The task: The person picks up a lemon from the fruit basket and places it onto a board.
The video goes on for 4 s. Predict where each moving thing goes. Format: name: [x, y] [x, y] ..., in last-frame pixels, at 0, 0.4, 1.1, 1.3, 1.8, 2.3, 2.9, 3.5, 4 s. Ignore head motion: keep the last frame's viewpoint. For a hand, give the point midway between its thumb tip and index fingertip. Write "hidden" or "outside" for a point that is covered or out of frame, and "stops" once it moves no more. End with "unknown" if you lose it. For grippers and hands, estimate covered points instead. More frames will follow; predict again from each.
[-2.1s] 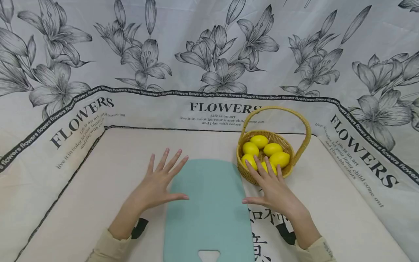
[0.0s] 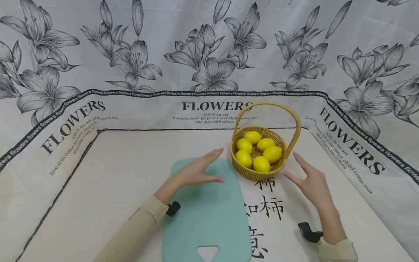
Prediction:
left hand: [230, 164] [244, 157] [257, 154] stops
right hand: [294, 162] [300, 149] [294, 143] [292, 144] [291, 147] stops

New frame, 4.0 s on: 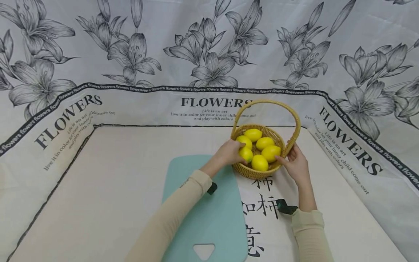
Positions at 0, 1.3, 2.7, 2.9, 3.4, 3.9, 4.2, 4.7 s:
yellow lemon: [245, 155] [235, 155] [219, 167] stops
left hand: [253, 153] [243, 155] [227, 166] [227, 167] [227, 168] [227, 167] [229, 163] [241, 159]

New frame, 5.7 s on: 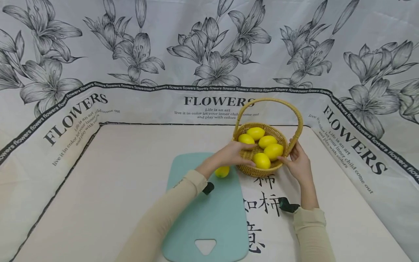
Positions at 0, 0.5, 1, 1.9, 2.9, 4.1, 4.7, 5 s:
yellow lemon: [262, 161] [262, 161] [262, 161] [262, 161] [263, 160] [256, 155] [247, 160] [242, 160]
left hand: [263, 155] [268, 155] [270, 156] [270, 159] [271, 159] [265, 154] [256, 158] [250, 158]

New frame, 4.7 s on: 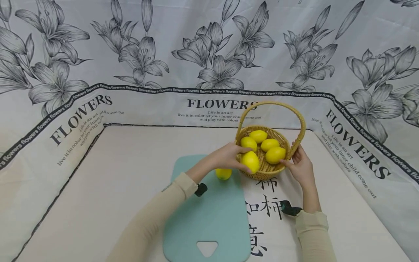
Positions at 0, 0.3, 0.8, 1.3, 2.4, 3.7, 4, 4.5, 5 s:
yellow lemon: [249, 162] [244, 163] [233, 161] [219, 159] [196, 166] stops
left hand: [258, 161] [253, 161] [242, 160] [228, 157] [205, 164] [206, 164] [206, 163] [205, 159] [215, 154]

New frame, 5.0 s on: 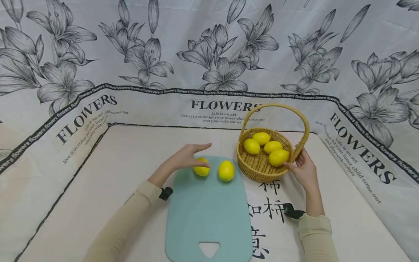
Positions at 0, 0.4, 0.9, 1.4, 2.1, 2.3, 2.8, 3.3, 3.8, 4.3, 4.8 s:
left hand: [218, 155] [230, 155] [251, 157] [270, 158] [280, 157] [282, 157] [284, 156] [285, 157] [285, 160] [284, 166] [282, 162]

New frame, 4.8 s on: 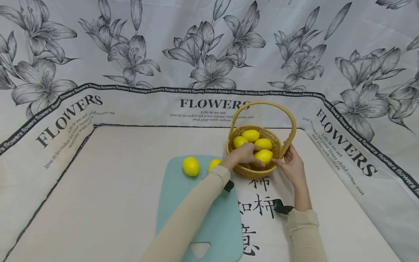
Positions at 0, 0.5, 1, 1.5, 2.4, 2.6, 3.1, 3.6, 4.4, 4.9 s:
yellow lemon: [263, 156] [263, 155] [260, 156] [257, 163] [235, 180] [230, 184] [222, 190] [219, 192] stops
left hand: [271, 158] [270, 155] [267, 156] [263, 162] [242, 180] [238, 184] [230, 188] stops

